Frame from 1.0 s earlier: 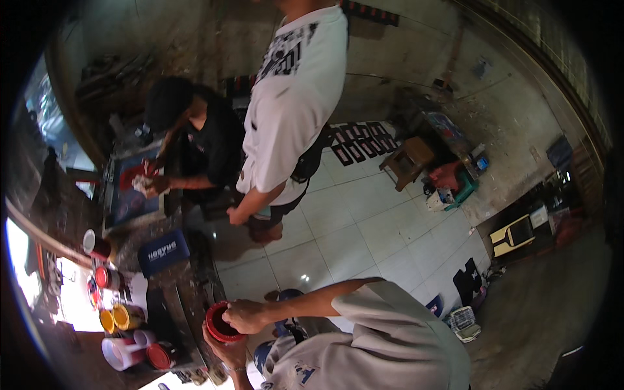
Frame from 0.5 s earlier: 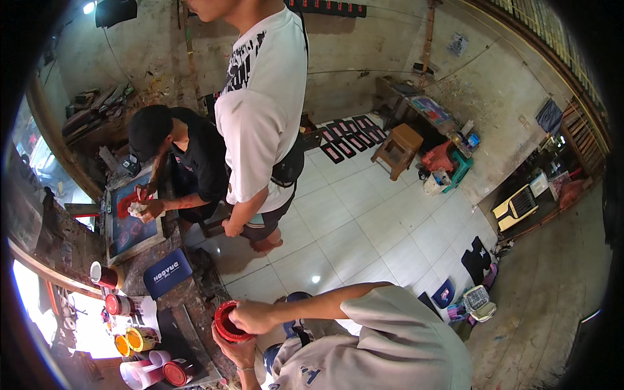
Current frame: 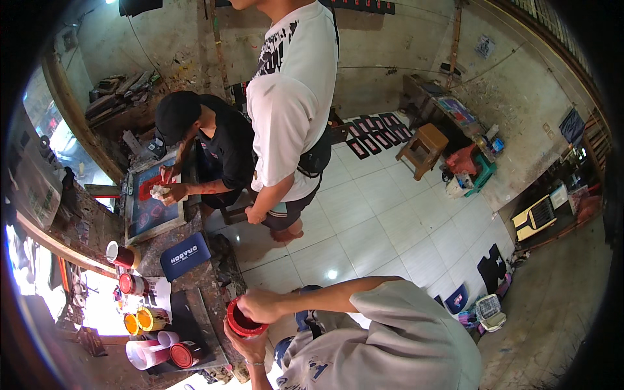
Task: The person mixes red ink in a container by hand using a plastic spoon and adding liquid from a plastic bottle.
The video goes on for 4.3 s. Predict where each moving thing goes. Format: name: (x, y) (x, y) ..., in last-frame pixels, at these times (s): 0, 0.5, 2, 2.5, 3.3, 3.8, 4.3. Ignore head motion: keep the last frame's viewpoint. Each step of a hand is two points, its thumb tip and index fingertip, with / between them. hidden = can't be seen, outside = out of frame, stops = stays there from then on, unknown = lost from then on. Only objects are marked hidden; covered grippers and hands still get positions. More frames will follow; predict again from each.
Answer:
red ink container: (247, 318) (243, 320) (240, 331) (240, 333) (241, 339) (232, 346) (201, 327)
plastic spoon: hidden (241, 317) (237, 316) (240, 322) (247, 342) (222, 331) (199, 314)
left hand: (266, 324)/(224, 317) (263, 327)/(221, 320) (261, 336)/(220, 338) (260, 337)/(217, 340) (262, 342)/(219, 344) (250, 346)/(209, 348) (220, 328)/(183, 334)
right hand: (245, 313)/(248, 311) (240, 310)/(244, 309) (237, 319)/(240, 314) (239, 323)/(243, 320) (246, 343)/(249, 340) (228, 331)/(226, 328) (198, 317)/(201, 310)

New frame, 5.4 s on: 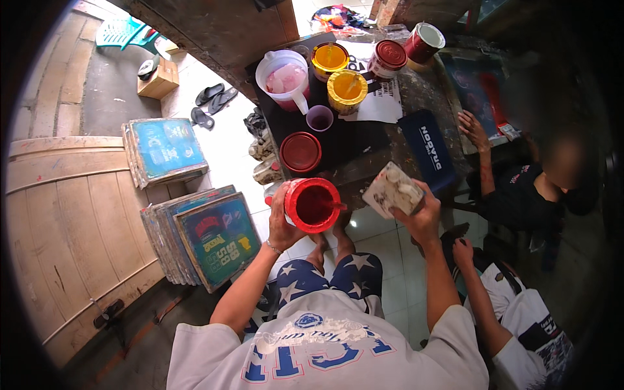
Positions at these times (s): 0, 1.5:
red ink container: (312, 205) (349, 227)
plastic spoon: (338, 207) (379, 251)
stained translucent plastic bottle: (392, 192) (379, 304)
left hand: (319, 223)/(288, 186) (342, 245)/(336, 213)
right hand: (391, 209)/(406, 180) (384, 298)/(389, 278)

